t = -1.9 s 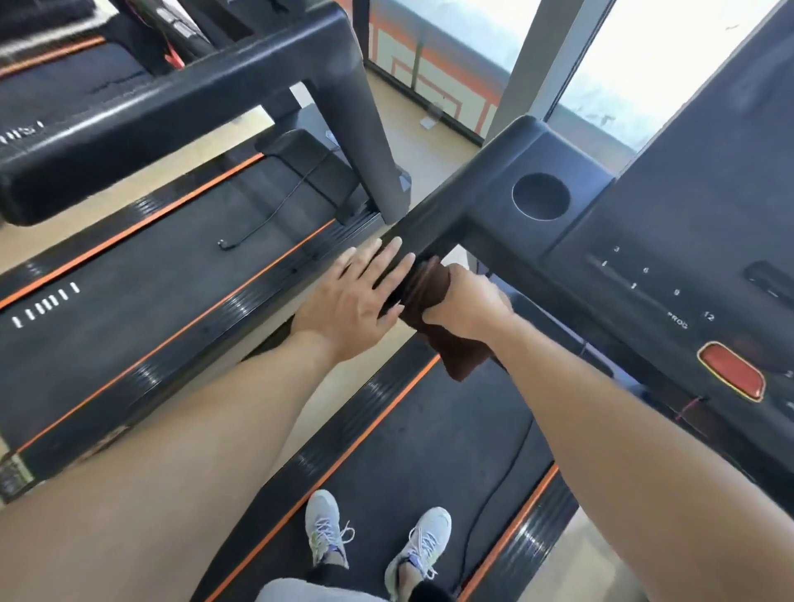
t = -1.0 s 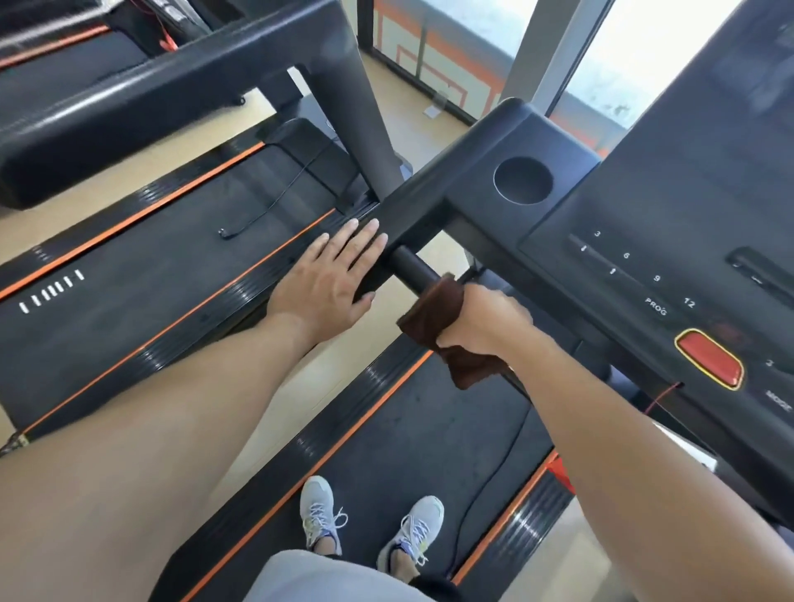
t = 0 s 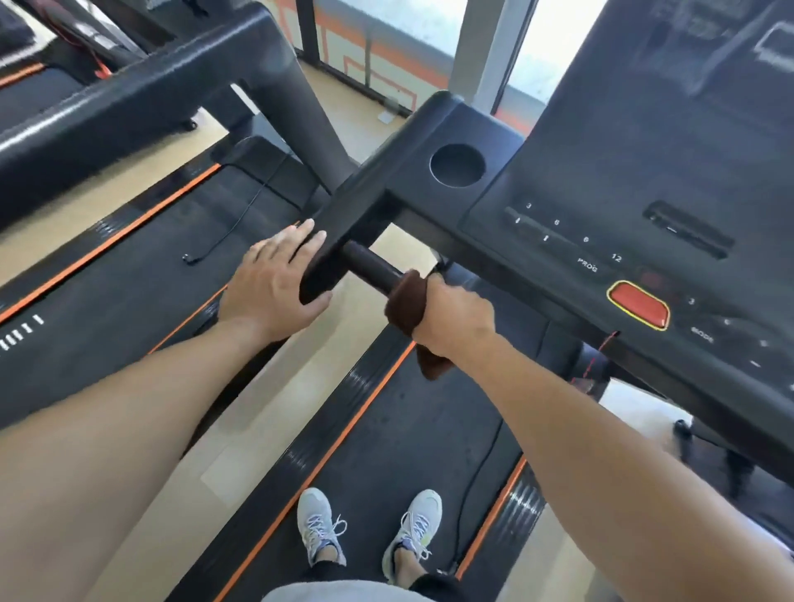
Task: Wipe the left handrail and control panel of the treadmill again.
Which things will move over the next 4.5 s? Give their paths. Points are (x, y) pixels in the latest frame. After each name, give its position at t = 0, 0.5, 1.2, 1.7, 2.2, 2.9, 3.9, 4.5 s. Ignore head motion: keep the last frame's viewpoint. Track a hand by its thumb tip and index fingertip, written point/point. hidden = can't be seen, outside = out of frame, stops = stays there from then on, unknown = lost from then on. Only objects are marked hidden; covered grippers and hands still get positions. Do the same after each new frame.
brown cleaning cloth: (414, 318) (455, 337) (389, 295) (499, 370) (660, 452) (631, 497) (608, 462) (584, 438)
left hand: (330, 288)/(314, 232) (352, 309)/(312, 233) (360, 266)/(349, 222) (533, 314)/(496, 318) (728, 429)/(700, 456) (589, 399)/(617, 380) (598, 401)/(622, 383) (573, 392)/(631, 376)
right hand: (420, 320)/(434, 297) (471, 354)/(477, 325) (390, 301)/(396, 255) (506, 404)/(509, 350) (578, 500)/(648, 458) (601, 471)/(617, 449) (603, 469)/(613, 441) (571, 429)/(592, 402)

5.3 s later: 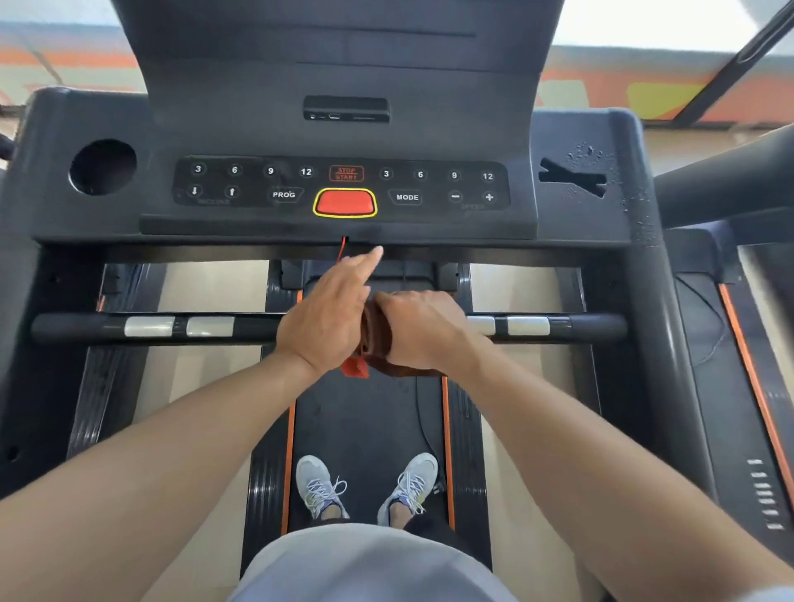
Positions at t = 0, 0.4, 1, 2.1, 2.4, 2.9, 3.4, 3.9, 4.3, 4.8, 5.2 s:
brown cleaning cloth: (382, 341) (553, 331) (644, 365) (634, 211) (640, 184) (654, 249) (645, 187) (560, 117) (593, 142) (618, 224) (601, 152)
left hand: (357, 292)/(370, 251) (376, 293)/(373, 267) (644, 292)/(614, 351) (612, 222)/(620, 182) (622, 193)/(628, 151) (640, 263)/(636, 217) (579, 167)/(602, 117) (581, 147)/(575, 98) (571, 174)/(573, 115) (589, 175)/(587, 140) (584, 180)/(586, 133)
right hand: (366, 346)/(382, 319) (550, 345)/(554, 311) (663, 356)/(656, 319) (628, 225)/(672, 215) (632, 186)/(644, 180) (638, 259)/(663, 236) (600, 195)/(617, 166) (548, 96)/(541, 105) (606, 120)/(615, 102) (627, 199)/(664, 209) (617, 117)/(646, 132)

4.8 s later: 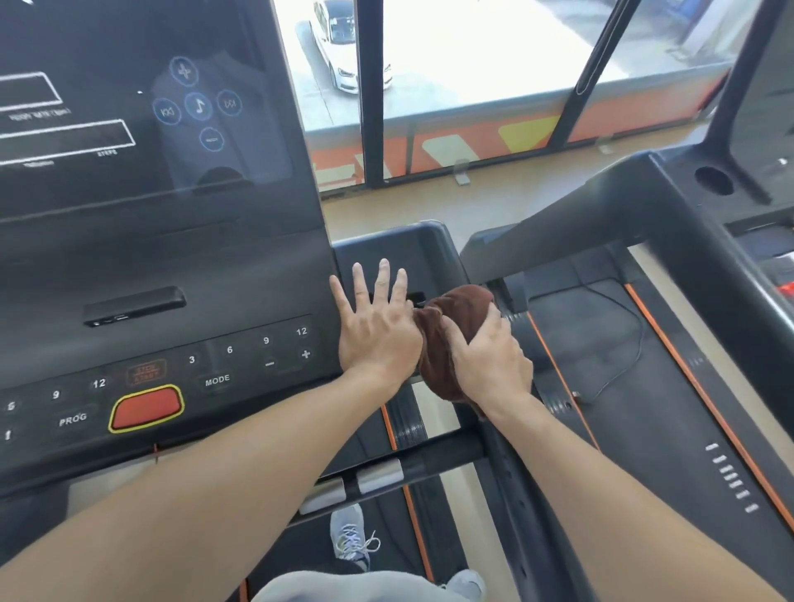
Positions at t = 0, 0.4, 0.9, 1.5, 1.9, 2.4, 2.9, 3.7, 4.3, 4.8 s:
brown cleaning cloth: (452, 333) (423, 264) (432, 261) (427, 265) (422, 248) (381, 237) (404, 238) outside (501, 492) (447, 326)
left hand: (405, 301)/(398, 264) (402, 306)/(392, 261) (404, 311)/(410, 274) (403, 309)/(398, 258) (402, 292)/(374, 243) (400, 280)/(358, 241) (392, 290)/(387, 263) (480, 494)/(459, 433) (457, 434)/(442, 458) (439, 402)/(434, 437)
right hand: (446, 315)/(492, 304) (419, 237)/(459, 234) (434, 229)/(442, 224) (412, 254)/(446, 223) (394, 259)/(396, 229) (349, 264)/(346, 233) (399, 242)/(410, 218) outside (496, 475)/(544, 435) (454, 288)/(473, 293)

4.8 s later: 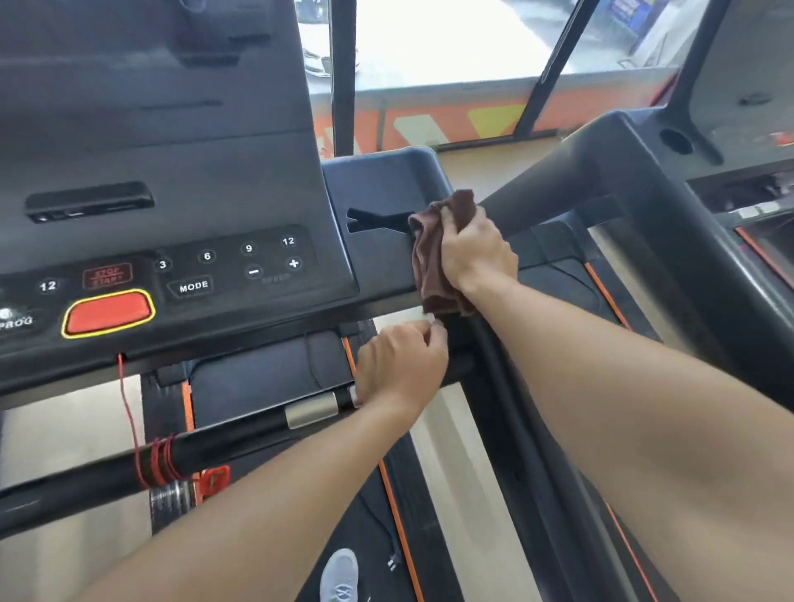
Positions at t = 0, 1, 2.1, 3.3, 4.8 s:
brown cleaning cloth: (438, 251) (497, 394) outside outside outside
left hand: (434, 316)/(428, 355) (446, 365)/(442, 353) outside outside outside
right hand: (449, 205)/(464, 219) (478, 422)/(531, 342) outside outside outside

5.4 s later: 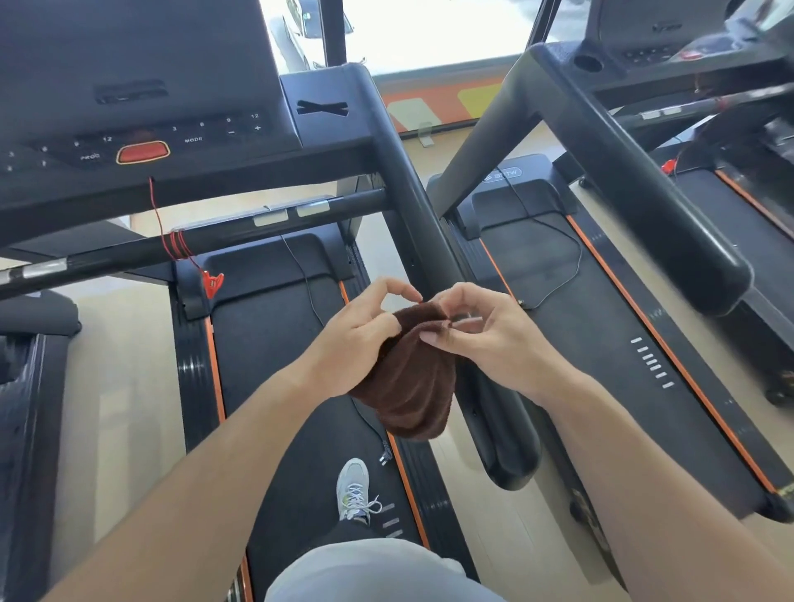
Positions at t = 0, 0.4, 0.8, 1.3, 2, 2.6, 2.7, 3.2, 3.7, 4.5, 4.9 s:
brown cleaning cloth: (409, 375) (426, 351) (508, 395) (470, 369) (385, 190) (347, 105) (343, 107) (375, 161) (374, 145) (407, 232) (452, 329)
left hand: (404, 320)/(424, 300) (398, 358)/(390, 330) (473, 278)/(450, 233) (447, 364)/(487, 375) (342, 160)/(345, 163) (341, 156)/(326, 130) (335, 158)/(315, 115) (318, 157)/(312, 140) (322, 157)/(314, 135) (386, 261)/(391, 247) (439, 370)/(446, 345)
right hand: (421, 330)/(434, 325) (469, 340)/(491, 337) (605, 388)/(633, 356) (454, 369)/(506, 331) (383, 163)/(415, 158) (349, 69)/(380, 84) (334, 76)/(374, 68) (381, 181)/(386, 124) (378, 170)/(383, 109) (400, 262)/(428, 183) (446, 356)/(469, 279)

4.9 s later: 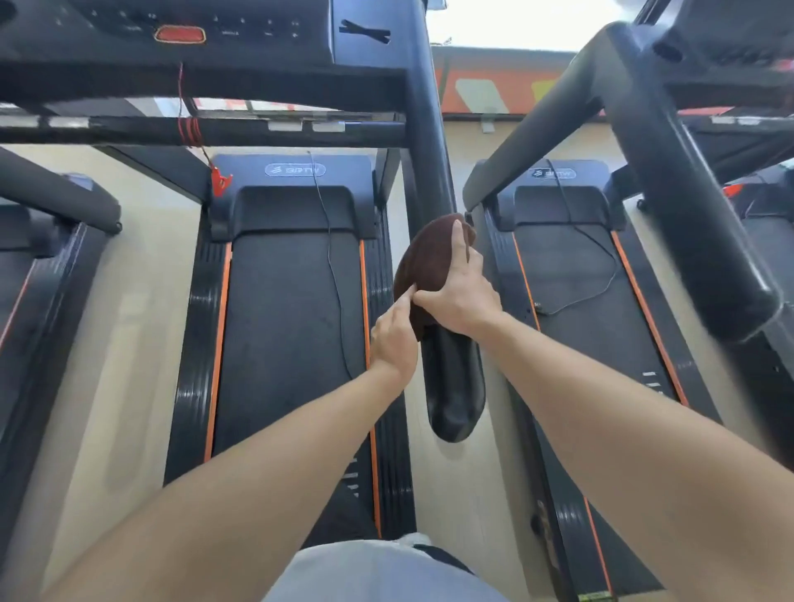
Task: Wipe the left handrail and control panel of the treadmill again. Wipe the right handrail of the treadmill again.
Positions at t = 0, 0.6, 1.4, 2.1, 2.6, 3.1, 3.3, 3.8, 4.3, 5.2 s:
brown cleaning cloth: (429, 267) (447, 366) (530, 535) (655, 506) (771, 388) (787, 281) (742, 275) (694, 202) (655, 146) (708, 217)
left hand: (404, 299)/(420, 282) (421, 404)/(431, 376) (526, 521)/(530, 500) (677, 451)/(682, 452) outside (771, 241)/(731, 228) (744, 258)/(700, 257) (689, 183)/(655, 189) (658, 116)/(629, 122) (711, 206)/(673, 211)
right hand: (417, 293)/(460, 222) (431, 386)/(483, 340) (520, 551)/(532, 511) (647, 507)/(702, 484) outside outside (779, 250)/(726, 262) (711, 174)/(679, 188) (657, 117)/(633, 150) (726, 203)/(697, 206)

